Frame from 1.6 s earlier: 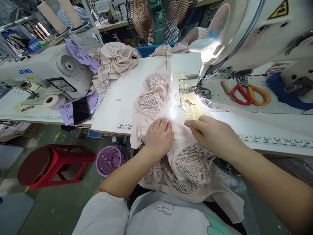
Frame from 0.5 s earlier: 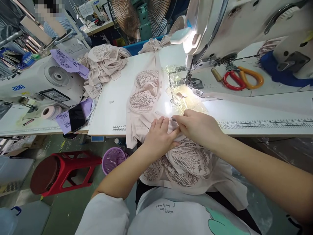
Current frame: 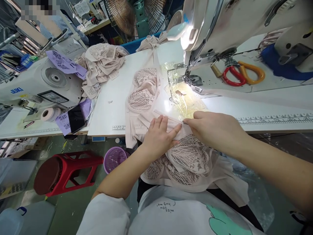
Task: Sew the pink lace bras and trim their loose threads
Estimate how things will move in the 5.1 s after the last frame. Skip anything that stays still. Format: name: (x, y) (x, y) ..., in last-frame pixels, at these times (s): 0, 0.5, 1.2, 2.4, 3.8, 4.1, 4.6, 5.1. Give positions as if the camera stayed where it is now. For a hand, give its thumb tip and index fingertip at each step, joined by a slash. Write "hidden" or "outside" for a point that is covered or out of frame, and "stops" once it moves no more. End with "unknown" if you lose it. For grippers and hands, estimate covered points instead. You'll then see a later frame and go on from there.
pink lace bra: (179, 145) (180, 145) (179, 146) (181, 145) (176, 135) (176, 135) (177, 135) (179, 134)
small flat metal blade: (185, 122) (190, 122) (187, 125) (191, 127) (184, 118) (186, 119) (187, 119) (200, 120)
left hand: (176, 141)/(178, 125) (182, 140)/(181, 126) (179, 139)/(185, 128) (174, 137)/(186, 128) (167, 130)/(178, 120) (167, 130)/(178, 121) (167, 130)/(178, 120) (164, 130)/(176, 120)
right hand: (194, 125)/(191, 128) (193, 125)/(187, 124) (194, 128)/(192, 132) (197, 130)/(194, 132) (191, 120)/(184, 119) (196, 122)/(190, 123) (196, 122)/(188, 121) (211, 121)/(201, 124)

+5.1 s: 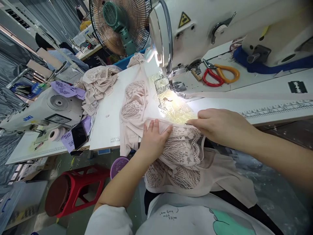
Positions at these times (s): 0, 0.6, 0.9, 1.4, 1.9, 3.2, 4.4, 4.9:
small flat metal blade: (187, 123) (194, 124) (193, 122) (187, 124) (193, 125) (196, 124) (205, 125) (201, 125)
left hand: (158, 137)/(168, 126) (157, 136)/(168, 126) (157, 136)/(168, 125) (183, 141)/(186, 129) (198, 145)/(191, 129) (203, 146)/(199, 129) (200, 143)/(205, 128) (201, 145)/(204, 128)
right hand: (197, 124)/(190, 127) (207, 125)/(198, 128) (204, 123)/(194, 125) (194, 124)/(187, 127) (201, 126)/(196, 129) (204, 124)/(195, 126) (216, 125)/(204, 126) (210, 124)/(199, 126)

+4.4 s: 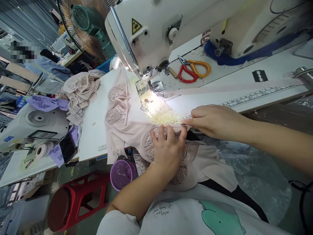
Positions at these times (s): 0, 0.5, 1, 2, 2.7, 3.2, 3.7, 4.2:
small flat metal blade: (183, 124) (179, 124) (193, 120) (182, 119) (183, 115) (182, 113) (174, 117) (169, 113)
left hand: (182, 142)/(184, 127) (182, 143)/(183, 127) (182, 141)/(184, 127) (188, 147)/(183, 127) (187, 146)/(183, 127) (187, 144)/(180, 126) stops
right hand: (191, 123)/(183, 125) (187, 123)/(179, 125) (201, 121)/(190, 121) (191, 123)/(189, 126) (187, 121)/(189, 123) (186, 119)/(189, 123) (181, 121)/(182, 124) (176, 117)/(179, 120)

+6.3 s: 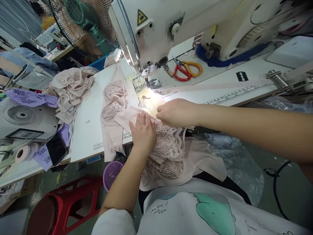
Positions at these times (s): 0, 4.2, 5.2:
pink lace bra: (159, 134) (166, 130) (158, 122)
left hand: (151, 122)/(148, 115) (151, 97)/(150, 93) (154, 97)/(156, 102)
right hand: (166, 117)/(168, 121) (181, 126)/(164, 130) (170, 119)/(156, 120)

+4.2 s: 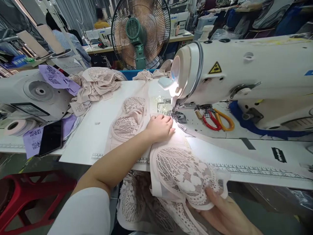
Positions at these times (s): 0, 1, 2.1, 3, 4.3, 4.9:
pink lace bra: (180, 173) (176, 161) (166, 150) (163, 147) (157, 148) (158, 146)
left hand: (175, 128)/(173, 121) (181, 132)/(178, 136) (179, 132)/(171, 132) (174, 126)/(170, 124) (174, 141)/(165, 142) (168, 132)/(173, 134)
right hand: (207, 183)/(178, 172) (196, 169)/(173, 156) (182, 147)/(163, 139) (176, 139)/(163, 138) (190, 146)/(180, 143) (186, 141)/(177, 137)

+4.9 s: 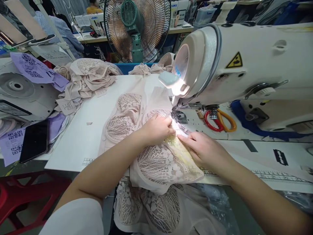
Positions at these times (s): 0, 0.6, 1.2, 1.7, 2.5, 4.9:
pink lace bra: (156, 149) (157, 145) (157, 140) (156, 135) (154, 131) (152, 133)
red-handled scissors: (212, 119) (212, 119) (212, 119) (212, 119) (212, 119) (244, 210)
left hand: (167, 134)/(172, 135) (165, 130)/(171, 132) (165, 125)/(169, 127) (164, 121)/(169, 122) (163, 115)/(169, 117) (149, 126)/(148, 122)
right hand: (186, 143)/(177, 138) (183, 140)/(176, 137) (183, 139)/(179, 143) (191, 149)/(176, 137) (191, 144)/(178, 137) (223, 201)/(221, 208)

